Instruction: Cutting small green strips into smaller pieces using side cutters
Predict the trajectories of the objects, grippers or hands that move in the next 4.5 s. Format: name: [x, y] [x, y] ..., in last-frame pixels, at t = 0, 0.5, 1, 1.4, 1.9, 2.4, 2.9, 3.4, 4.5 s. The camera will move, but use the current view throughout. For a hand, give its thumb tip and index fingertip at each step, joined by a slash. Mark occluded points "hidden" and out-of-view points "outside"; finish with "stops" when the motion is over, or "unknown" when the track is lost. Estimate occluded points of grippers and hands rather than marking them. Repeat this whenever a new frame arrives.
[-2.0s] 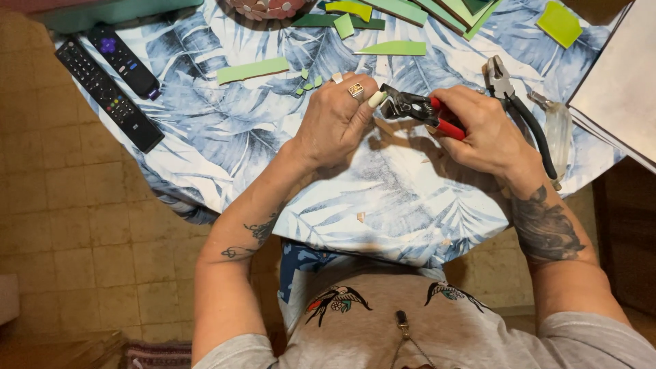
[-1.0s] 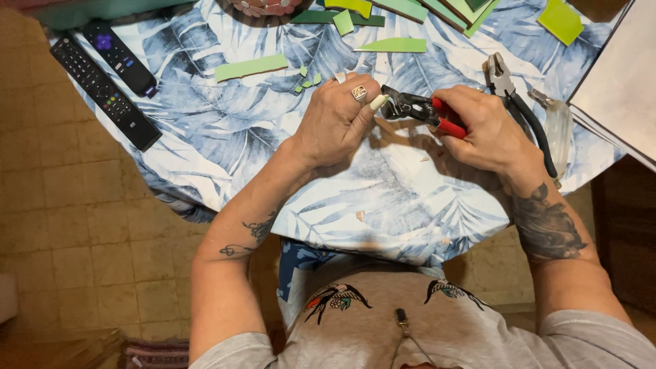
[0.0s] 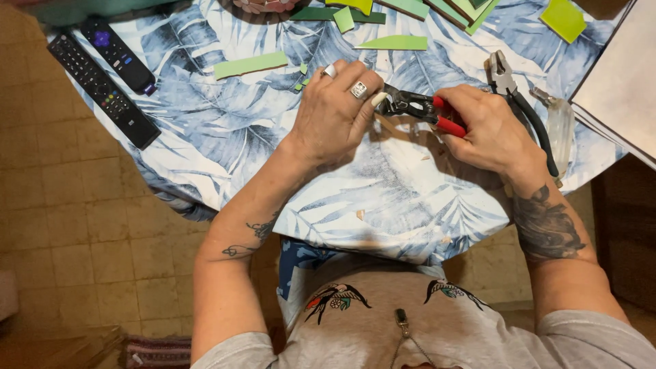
left hand: [380, 96]/[376, 91] [378, 99]/[371, 101] [376, 94]/[372, 106] [376, 97]/[372, 107] [378, 101]/[374, 112] [376, 104]/[374, 117] [372, 111]/[369, 117] [370, 119]/[360, 122] [373, 92]/[377, 106]

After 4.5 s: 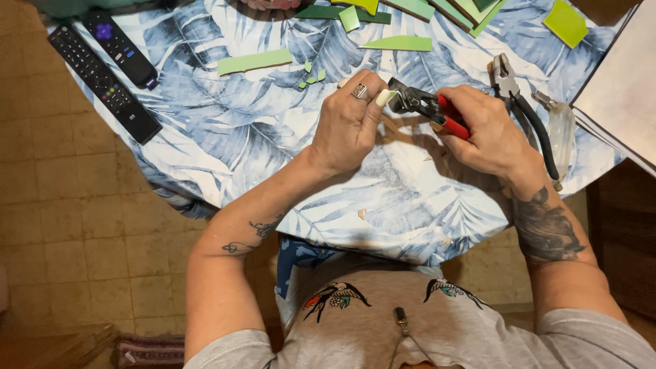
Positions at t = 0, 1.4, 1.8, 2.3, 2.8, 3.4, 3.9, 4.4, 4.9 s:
red-handled cutters: [429, 107] [430, 108] [431, 109] [430, 108] [431, 109] [432, 109] [443, 94] [455, 82] [454, 81]
left hand: [381, 91]/[384, 105] [383, 94]/[382, 110] [384, 95]/[382, 110] [386, 96]/[385, 112] [384, 98]/[381, 111] [382, 96]/[382, 112] [387, 93]/[380, 112] [386, 89]/[384, 78] [402, 114]/[401, 91]
right hand: [448, 133]/[434, 97] [447, 134]/[434, 99] [448, 135]/[436, 101] [444, 133]/[434, 99] [449, 136]/[437, 104] [450, 137]/[439, 106] [453, 117]/[447, 99] [451, 108]/[456, 80] [447, 105]/[456, 79]

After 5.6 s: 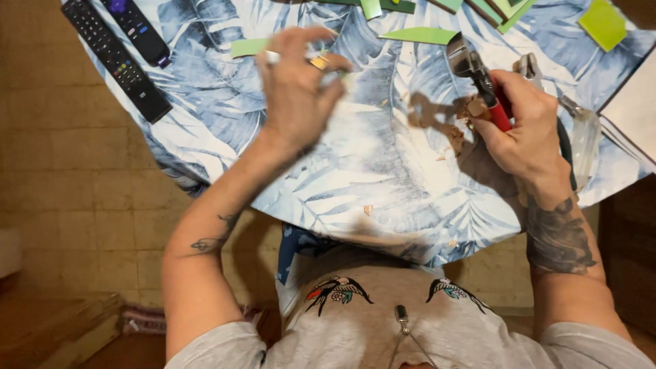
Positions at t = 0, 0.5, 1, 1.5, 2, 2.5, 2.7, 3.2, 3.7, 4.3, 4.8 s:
red-handled cutters: [480, 80] [474, 83] [507, 75] [592, 149] [577, 182] [566, 197] [549, 183] [551, 162] [534, 162] stops
small green leaf-shaped piece: [363, 85] [333, 80] [321, 77] stops
small green square tile: [371, 8] [371, 8] [371, 8] [371, 8] [371, 8] [371, 8] [371, 8] [371, 8] [371, 8] [374, 2] [320, 36]
left hand: [342, 78]/[346, 72] [333, 79]/[333, 75] [388, 142]/[383, 80] [508, 126]/[513, 71] [409, 220]/[403, 169] [540, 121]/[537, 60] [514, 119]/[538, 65] [318, 95]/[319, 70] [352, 27]/[354, 3] [370, 10]/outside [334, 44]/[317, 6]
right hand: [472, 106]/[483, 77] [468, 107]/[479, 81] [491, 107]/[496, 79] [543, 175]/[535, 142] [534, 202]/[539, 169] [526, 213]/[519, 184] [512, 201]/[505, 172] [499, 179]/[499, 165] [486, 177]/[484, 173] stops

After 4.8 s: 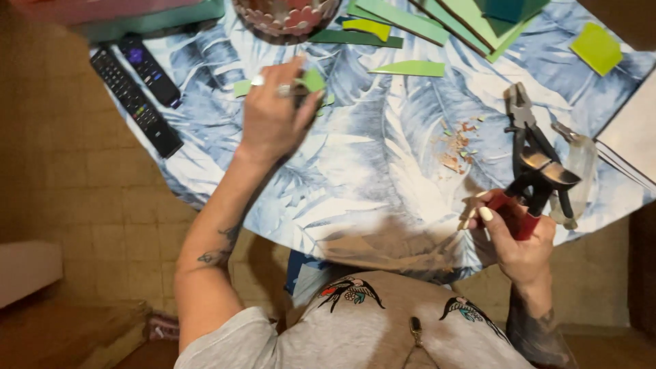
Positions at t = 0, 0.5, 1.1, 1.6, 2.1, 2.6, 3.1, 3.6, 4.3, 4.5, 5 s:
red-handled cutters: [530, 193] [528, 183] [518, 186] [525, 183] [526, 179] [528, 180] [520, 184] [525, 185] [502, 187] [479, 142] [448, 119]
small green square tile: [313, 80] [271, 91] [276, 86] stops
tapered green strip: [411, 68] [411, 68] [419, 68] [391, 79] [272, 101] stops
curved lime green strip: [367, 28] [367, 28] [367, 28] [367, 28] [367, 28] [367, 28] [367, 28] [386, 31] [384, 83] [383, 104] [376, 115]
left hand: [323, 90]/[305, 59] [273, 96]/[242, 93] [404, 80]/[400, 53] [368, 89]/[378, 67] [244, 112]/[255, 96] [253, 107]/[250, 95] [336, 55]/[353, 33] [364, 34]/[370, 35] [377, 65]/[389, 47] [371, 98]/[369, 96] [362, 113]/[355, 109]
right hand: [483, 211]/[481, 202] [481, 205]/[481, 197] [478, 206]/[476, 198] [481, 204]/[479, 196] [478, 202]/[481, 193] [478, 203]/[480, 194] [477, 204]/[473, 198] [480, 206]/[479, 198] [482, 206]/[477, 190] [485, 168]/[477, 144] [470, 140]/[465, 114]

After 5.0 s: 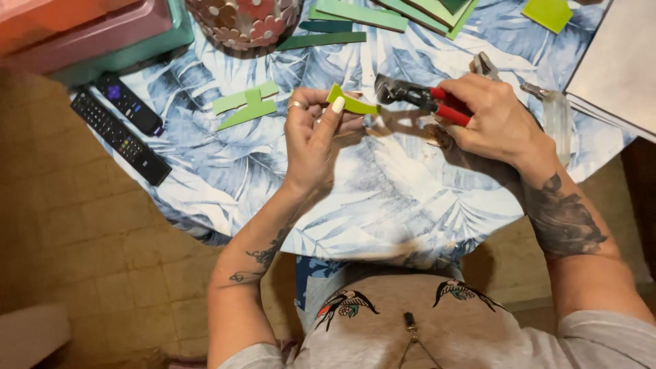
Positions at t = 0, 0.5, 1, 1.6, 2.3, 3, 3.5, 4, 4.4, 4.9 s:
red-handled cutters: [422, 98] [418, 111] [419, 113] [419, 114] [428, 94] [446, 80] [465, 93] [450, 95] [454, 95] [474, 95]
curved lime green strip: [352, 103] [355, 107] [357, 111] [356, 111] [366, 121] [383, 96] [393, 80] stops
small lime green chip: hidden hidden hidden hidden hidden hidden hidden [417, 133] [417, 116] [415, 91]
left hand: [337, 103]/[330, 102] [344, 109]/[338, 105] [346, 113]/[340, 107] [358, 121]/[369, 90] [379, 130]/[393, 125] [404, 90]/[389, 76] [379, 76]/[418, 85] [424, 142]/[437, 123] [421, 125]/[428, 110] [406, 86]/[411, 77]
right hand: [448, 115]/[438, 91] [450, 129]/[435, 102] [450, 134]/[435, 101] [452, 136]/[440, 109] [462, 119]/[454, 86] [466, 106]/[464, 78] [429, 132]/[441, 100] [446, 118]/[452, 108] [443, 112]/[455, 98] [485, 110]/[493, 84]

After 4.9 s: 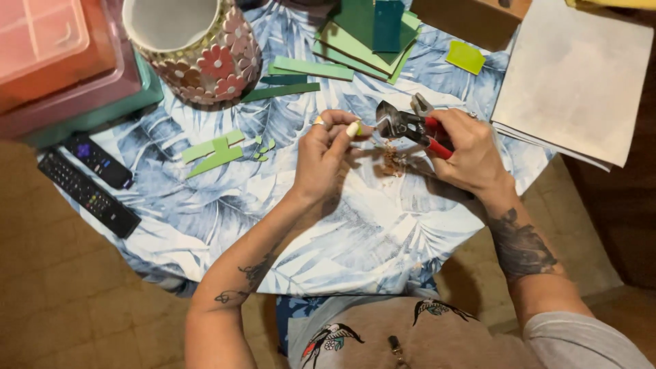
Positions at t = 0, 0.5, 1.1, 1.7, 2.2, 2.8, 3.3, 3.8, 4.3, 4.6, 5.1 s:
red-handled cutters: [413, 129] [409, 114] [451, 134] [451, 104] outside outside [647, 139] [589, 131] [439, 92] [459, 104] [489, 122]
small lime green chip: [360, 130] [360, 100] [364, 165] hidden hidden hidden hidden [405, 146] [416, 149] [423, 151] [433, 155]
stack of white paper: [572, 82] [572, 82] [572, 82] [572, 82] [573, 88] [576, 90] [560, 97] stops
left hand: [351, 127]/[354, 119] [355, 93]/[357, 87] [364, 157]/[370, 158] [384, 132]/[383, 134] [388, 162]/[391, 163] [393, 156]/[397, 157] [405, 160]/[407, 160] [404, 137]/[404, 138] [409, 215]/[418, 213] [420, 203]/[419, 208] [412, 206]/[393, 137]
right hand: [425, 141]/[426, 119] [421, 132]/[422, 108] [449, 168]/[484, 137] [450, 131]/[484, 101] [629, 150]/[638, 143] [620, 134]/[655, 135] [589, 147]/[610, 147] [562, 150]/[560, 148] [424, 112]/[426, 119] [429, 149]/[431, 138] [427, 162]/[439, 147]

